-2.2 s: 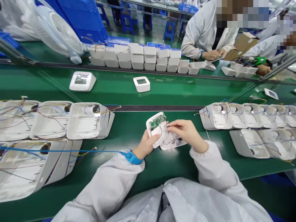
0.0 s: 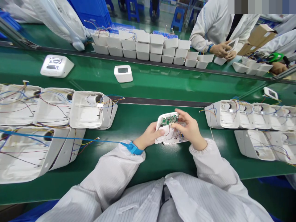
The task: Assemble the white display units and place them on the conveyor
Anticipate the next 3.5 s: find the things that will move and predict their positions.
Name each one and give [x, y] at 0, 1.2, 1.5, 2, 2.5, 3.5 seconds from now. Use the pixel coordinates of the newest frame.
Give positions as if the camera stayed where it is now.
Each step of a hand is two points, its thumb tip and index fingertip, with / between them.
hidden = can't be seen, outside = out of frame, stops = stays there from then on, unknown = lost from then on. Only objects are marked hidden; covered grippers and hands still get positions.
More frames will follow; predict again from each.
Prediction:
white display panel with green circuit board: [166, 126] [159, 119] stops
left hand: [165, 131]/[171, 124] [162, 133]/[163, 114] [161, 134]/[164, 116] [161, 136]/[165, 117] [163, 135]/[167, 117] [163, 132]/[166, 117]
right hand: [172, 125]/[175, 112] [168, 127]/[167, 127] [166, 125]/[165, 125] [167, 125]/[165, 126] stops

